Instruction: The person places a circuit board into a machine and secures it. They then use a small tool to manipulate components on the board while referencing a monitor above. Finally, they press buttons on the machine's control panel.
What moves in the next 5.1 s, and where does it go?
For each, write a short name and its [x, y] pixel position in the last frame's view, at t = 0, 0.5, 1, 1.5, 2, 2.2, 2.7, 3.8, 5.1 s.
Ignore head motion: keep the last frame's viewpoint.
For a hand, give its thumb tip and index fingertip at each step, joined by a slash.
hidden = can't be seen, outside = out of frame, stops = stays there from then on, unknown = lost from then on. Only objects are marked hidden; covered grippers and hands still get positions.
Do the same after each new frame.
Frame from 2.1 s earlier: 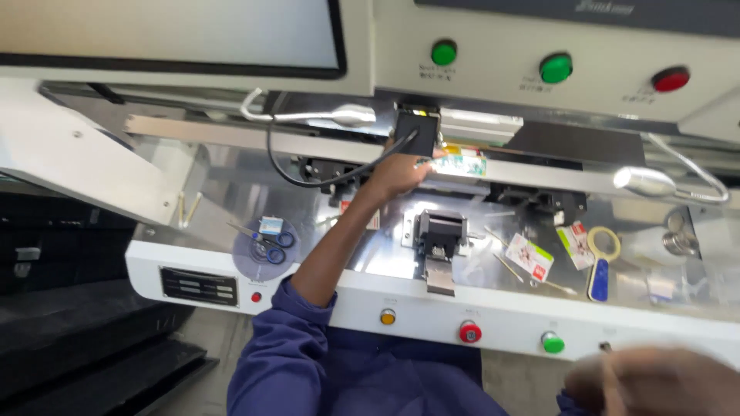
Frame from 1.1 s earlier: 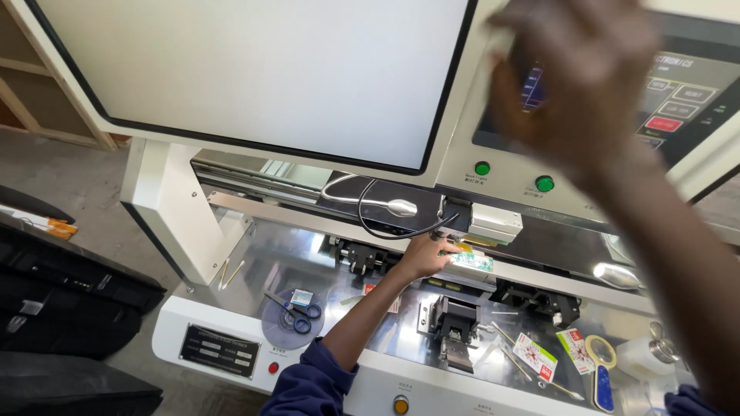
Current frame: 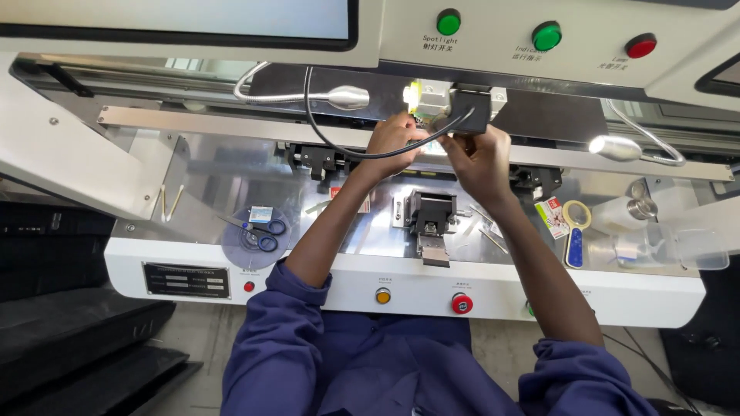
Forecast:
black microscope camera with cable: [469, 111] [498, 114] [498, 111] [501, 109] [501, 109] [502, 109] [505, 109] [513, 109] [518, 109]
left hand: [422, 151]/[422, 143] [425, 150]/[433, 140] [421, 150]/[420, 140] [419, 150]/[416, 142] [418, 150]/[415, 143] [418, 150]/[414, 143] [418, 150]/[413, 143] [419, 149]/[410, 133] [421, 147]/[432, 133]
right hand: [442, 136]/[458, 153] [455, 144]/[475, 151] [453, 144]/[466, 149] [453, 146]/[463, 142] [452, 145]/[463, 143] [452, 145]/[464, 144] [454, 145]/[464, 142] [456, 144]/[475, 156] [459, 144]/[479, 157]

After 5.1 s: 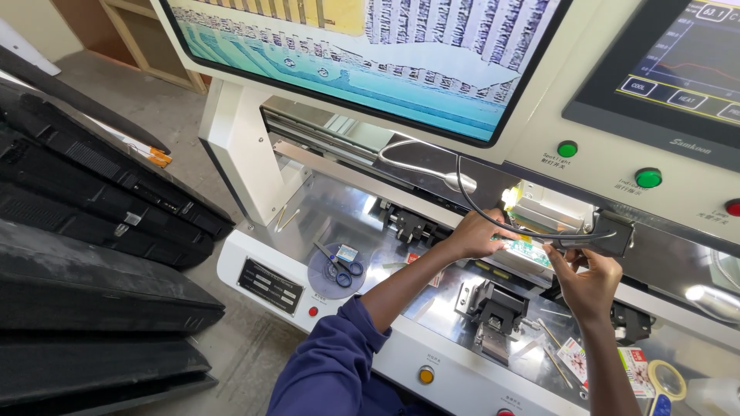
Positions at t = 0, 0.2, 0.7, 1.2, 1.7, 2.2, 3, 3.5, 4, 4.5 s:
right hand: [548, 248]/[564, 266] [548, 248]/[563, 265] [548, 248]/[563, 265] [554, 267]/[558, 266] [552, 266]/[561, 258] [550, 264]/[555, 256] stops

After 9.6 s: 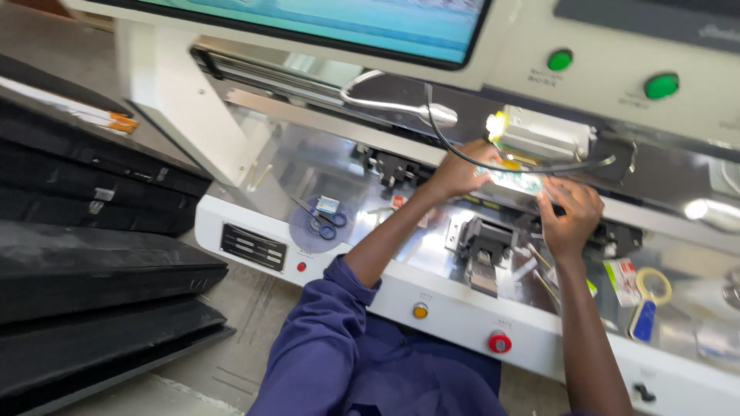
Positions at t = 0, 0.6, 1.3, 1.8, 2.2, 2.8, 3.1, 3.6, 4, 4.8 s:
left hand: [491, 181]/[497, 163] [490, 181]/[492, 162] [495, 182]/[492, 174] [498, 182]/[499, 173] [499, 182]/[501, 172] [494, 177]/[514, 164] stops
right hand: [540, 192]/[544, 184] [544, 197]/[546, 196] [538, 222]/[560, 209] [534, 224]/[560, 211] [537, 219]/[564, 207] [548, 193]/[550, 192] [548, 190]/[550, 198] [546, 190]/[547, 192] [524, 183]/[518, 165] [534, 191]/[529, 191]

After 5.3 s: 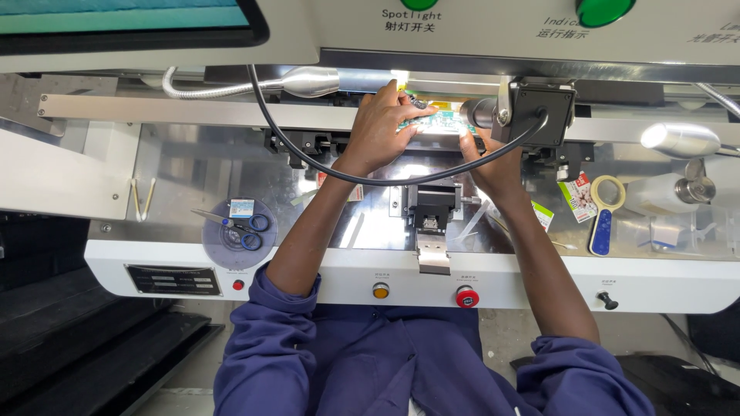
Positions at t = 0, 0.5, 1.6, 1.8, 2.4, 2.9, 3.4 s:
left hand: [417, 129]/[432, 110] [418, 131]/[416, 115] [417, 124]/[414, 98] [417, 124]/[416, 97] [418, 123]/[418, 95] [420, 121]/[416, 93] [408, 120]/[407, 96]
right hand: [466, 136]/[464, 138] [465, 133]/[467, 143] [463, 132]/[456, 114] [463, 132]/[455, 113] [464, 130]/[457, 113] [464, 131]/[457, 112] [479, 134]/[474, 115]

